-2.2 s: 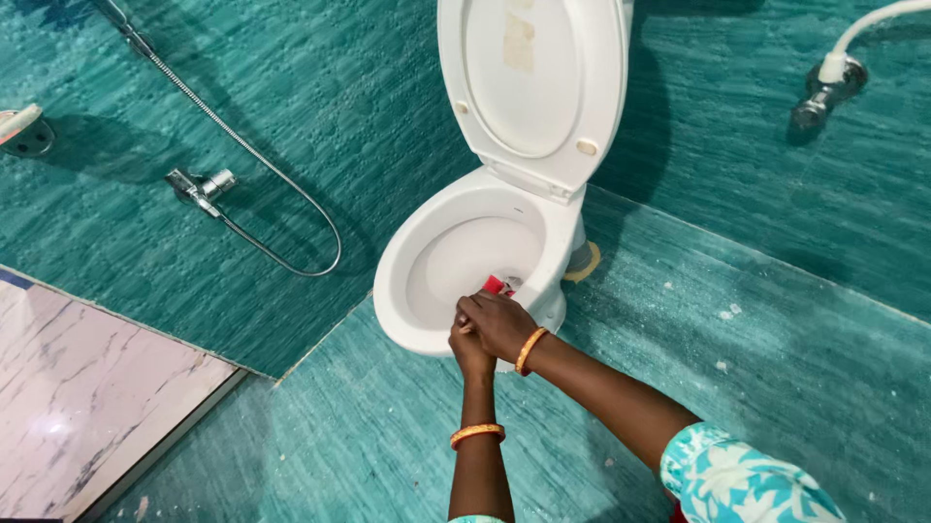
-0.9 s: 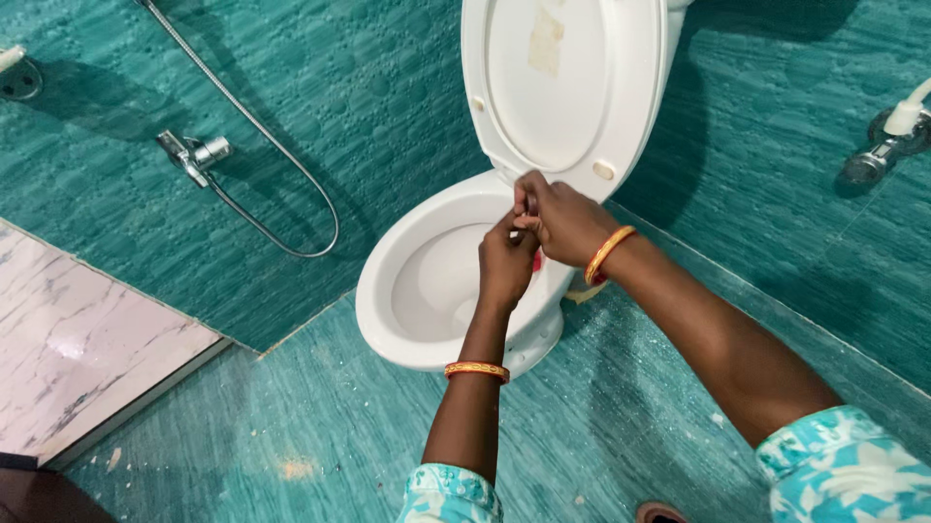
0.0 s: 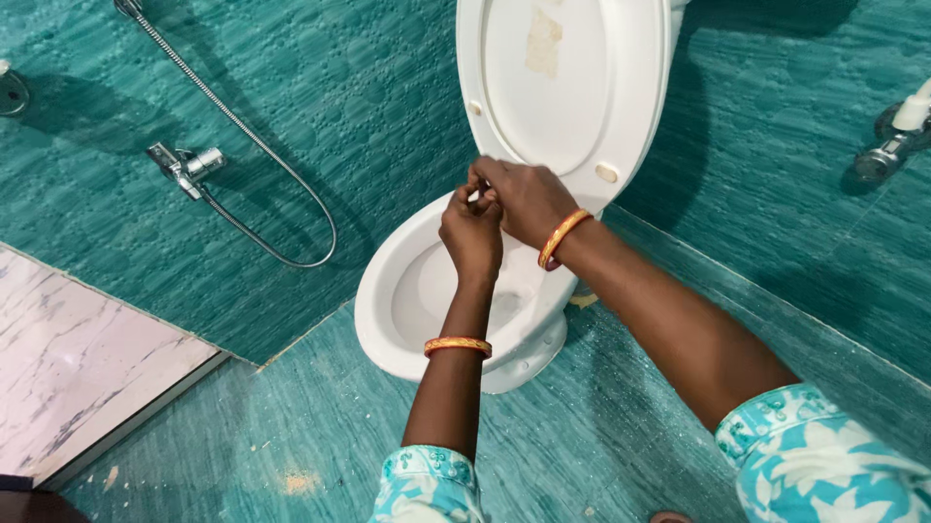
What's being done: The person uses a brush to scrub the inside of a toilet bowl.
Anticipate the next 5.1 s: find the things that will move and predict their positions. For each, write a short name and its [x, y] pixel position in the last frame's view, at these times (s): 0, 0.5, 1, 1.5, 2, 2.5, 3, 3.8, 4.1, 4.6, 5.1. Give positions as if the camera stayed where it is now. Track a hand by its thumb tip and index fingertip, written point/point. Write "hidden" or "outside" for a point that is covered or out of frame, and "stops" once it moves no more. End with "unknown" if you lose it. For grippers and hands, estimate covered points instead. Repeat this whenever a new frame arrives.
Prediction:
red toilet brush: [482, 198] [475, 249] [469, 298] [443, 278] [430, 294] [447, 318] [423, 328] [418, 325] [429, 344] hidden hidden
left hand: [493, 201]/[482, 187] [496, 242]/[494, 230] [501, 297]/[494, 267] [479, 292]/[457, 247] [484, 314]/[443, 264] [510, 332]/[464, 300] [490, 320]/[428, 291] [414, 307]/[410, 293] [417, 296]/[410, 291] [417, 317]/[417, 315] [410, 316]/[388, 307]
right hand: [489, 195]/[482, 179] [497, 242]/[484, 231] [498, 290]/[481, 285] [488, 262]/[468, 260] [474, 262]/[461, 268] [465, 317]/[457, 319] [451, 295]/[433, 304] [378, 300]/[385, 287] [381, 285]/[392, 271] [389, 327]/[391, 313] [354, 326]/[350, 299]

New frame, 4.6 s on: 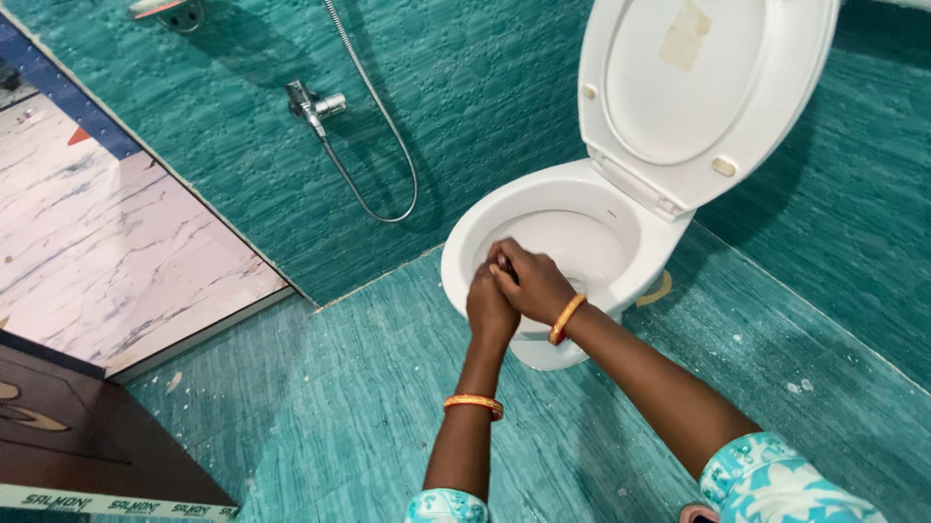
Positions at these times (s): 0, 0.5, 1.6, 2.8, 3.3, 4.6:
red toilet brush: hidden hidden [543, 313] [536, 260] [570, 299] [643, 229]
left hand: [509, 269]/[506, 269] [516, 262]/[494, 252] [517, 258]/[505, 249] [547, 259]/[537, 262] [597, 308]/[572, 308] [639, 235]/[624, 243]
right hand: [494, 269]/[495, 258] [480, 255]/[478, 232] [501, 260]/[495, 240] [542, 269]/[543, 259] [598, 306]/[583, 304] [632, 249]/[636, 223]

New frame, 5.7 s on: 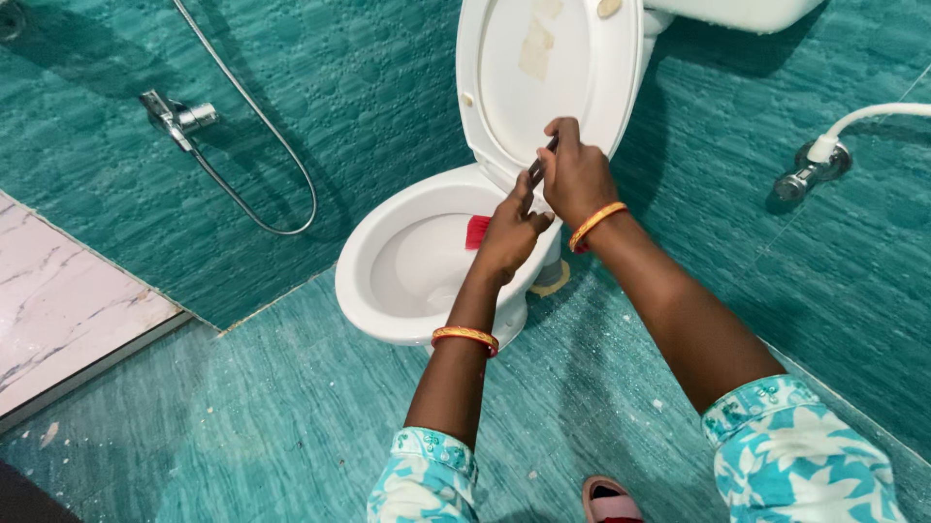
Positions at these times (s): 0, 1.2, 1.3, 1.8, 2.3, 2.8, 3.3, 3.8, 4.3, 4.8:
red toilet brush: [512, 199] [472, 261] [484, 266] [473, 209] [455, 218] [437, 227] [452, 284] [426, 243] [449, 281] [415, 274]
left hand: [551, 218]/[536, 162] [527, 262]/[524, 212] [523, 279]/[520, 239] [483, 231]/[492, 209] [460, 261]/[474, 266] [443, 232]/[430, 215] [455, 284]/[449, 272] [451, 251]/[456, 236] [453, 295]/[460, 284] [432, 254]/[443, 257]
right hand: [542, 152]/[554, 130] [514, 215]/[529, 211] [508, 236]/[521, 232] [489, 204]/[500, 202] [489, 276]/[491, 265] [468, 219]/[468, 210] [472, 282]/[461, 270] [490, 217]/[478, 211] [471, 271]/[463, 263] [440, 259]/[443, 240]

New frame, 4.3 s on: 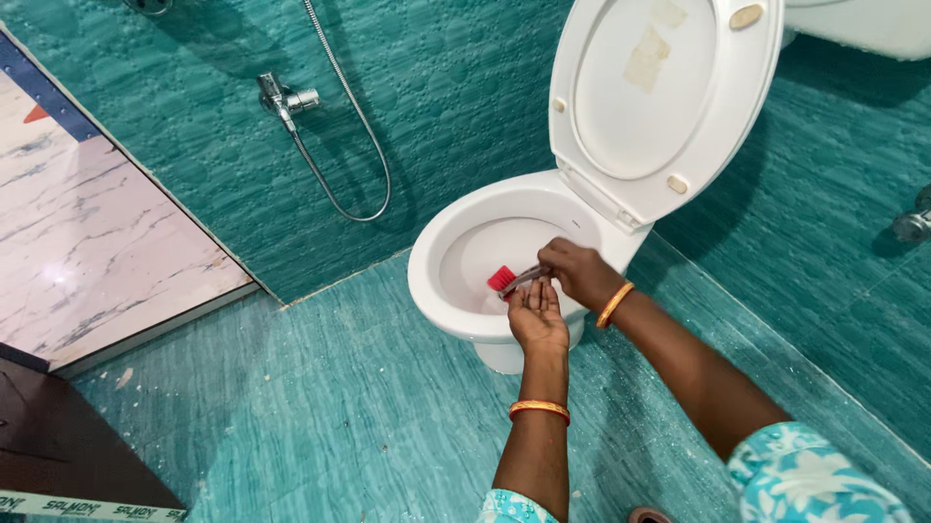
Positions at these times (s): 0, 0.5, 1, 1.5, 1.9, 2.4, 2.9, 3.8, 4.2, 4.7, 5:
red toilet brush: [519, 279] [492, 267] [495, 273] [502, 293] [487, 269] [506, 295] [503, 291] [556, 325] [559, 313] [566, 231] [506, 255]
left hand: [517, 293]/[525, 283] [504, 251]/[514, 255] [512, 261]/[525, 249] [516, 282]/[523, 270] [501, 255]/[510, 239] [515, 292]/[525, 285] [494, 289]/[513, 291] [586, 384]/[594, 381] [614, 407]/[610, 375] [582, 290]/[603, 289] [532, 314]/[550, 315]
right hand: [550, 270]/[543, 262] [529, 253]/[535, 236] [533, 245]/[524, 236] [513, 280]/[504, 273] [502, 250]/[498, 235] [516, 290]/[510, 282] [508, 295]/[502, 282] [598, 430]/[597, 397] [613, 419]/[608, 370] [584, 287]/[590, 276] [538, 326]/[540, 321]

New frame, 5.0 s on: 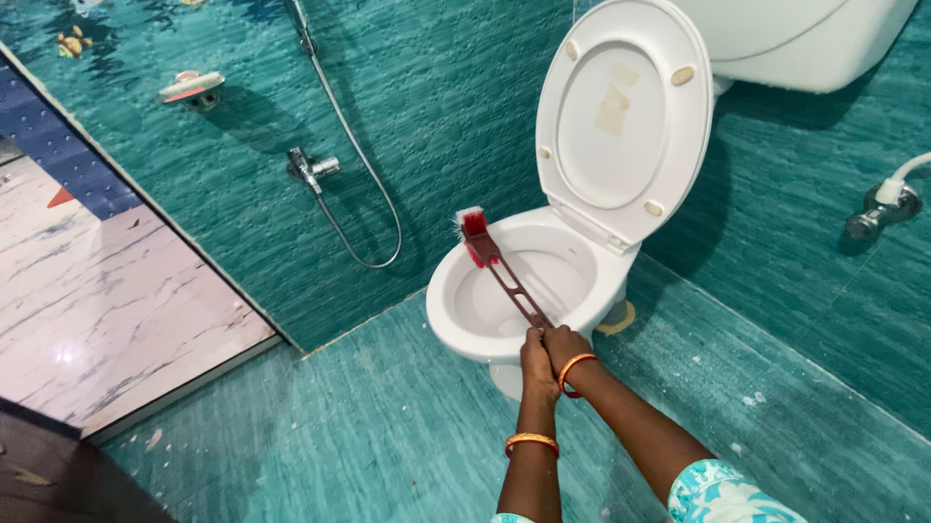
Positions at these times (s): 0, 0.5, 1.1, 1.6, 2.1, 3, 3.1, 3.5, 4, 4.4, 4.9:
red toilet brush: [508, 279] [473, 318] [507, 274] [593, 270] [557, 276] [579, 284] [573, 282] [586, 285] [528, 307] [523, 325] [510, 312]
left hand: [537, 328]/[553, 329] [526, 365]/[529, 363] [548, 316]/[554, 315] [639, 321]/[646, 319] [603, 331]/[606, 319] [615, 322]/[627, 312] [617, 329]/[619, 314] [646, 336]/[650, 331] [570, 359]/[554, 340] [598, 369]/[570, 352] [523, 379]/[518, 359]
right hand: [543, 340]/[545, 336] [536, 392]/[541, 383] [563, 345]/[571, 340] [654, 350]/[660, 345] [617, 349]/[625, 334] [626, 331]/[626, 313] [634, 349]/[620, 311] [659, 365]/[665, 357] [559, 391]/[562, 385] [596, 379]/[571, 351] [517, 383]/[518, 359]

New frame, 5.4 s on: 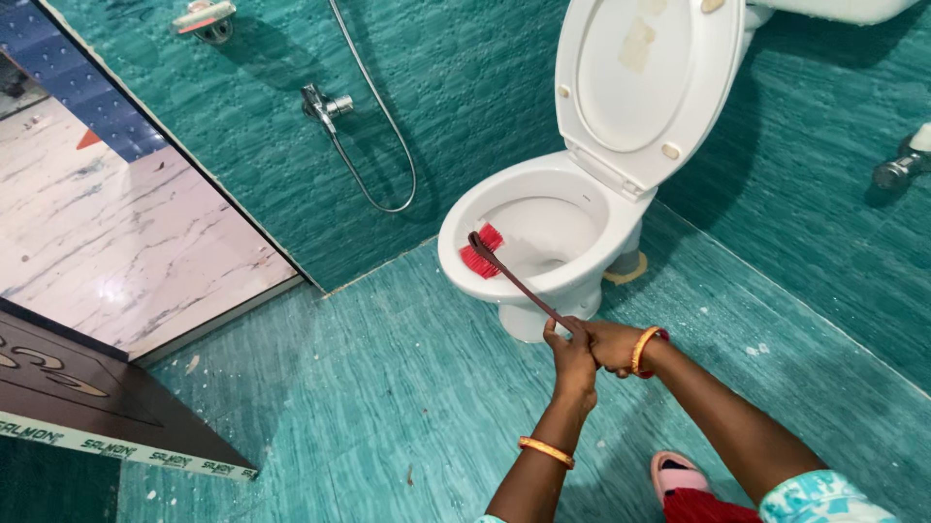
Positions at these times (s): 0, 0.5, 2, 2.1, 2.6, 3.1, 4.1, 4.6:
red toilet brush: [521, 286] [504, 298] [565, 273] [558, 272] [612, 227] [569, 259] [518, 311] [484, 262]
left hand: [578, 324]/[557, 322] [543, 346]/[536, 337] [625, 282]/[614, 277] [625, 287]/[606, 277] [651, 243]/[666, 225] [613, 255]/[627, 250] [577, 361]/[573, 368] [531, 314]/[537, 315]
right hand: [593, 355]/[563, 323] [545, 371]/[536, 367] [641, 290]/[617, 285] [638, 294]/[610, 289] [666, 261]/[681, 239] [635, 270]/[649, 262] [574, 405]/[579, 390] [542, 342]/[539, 305]

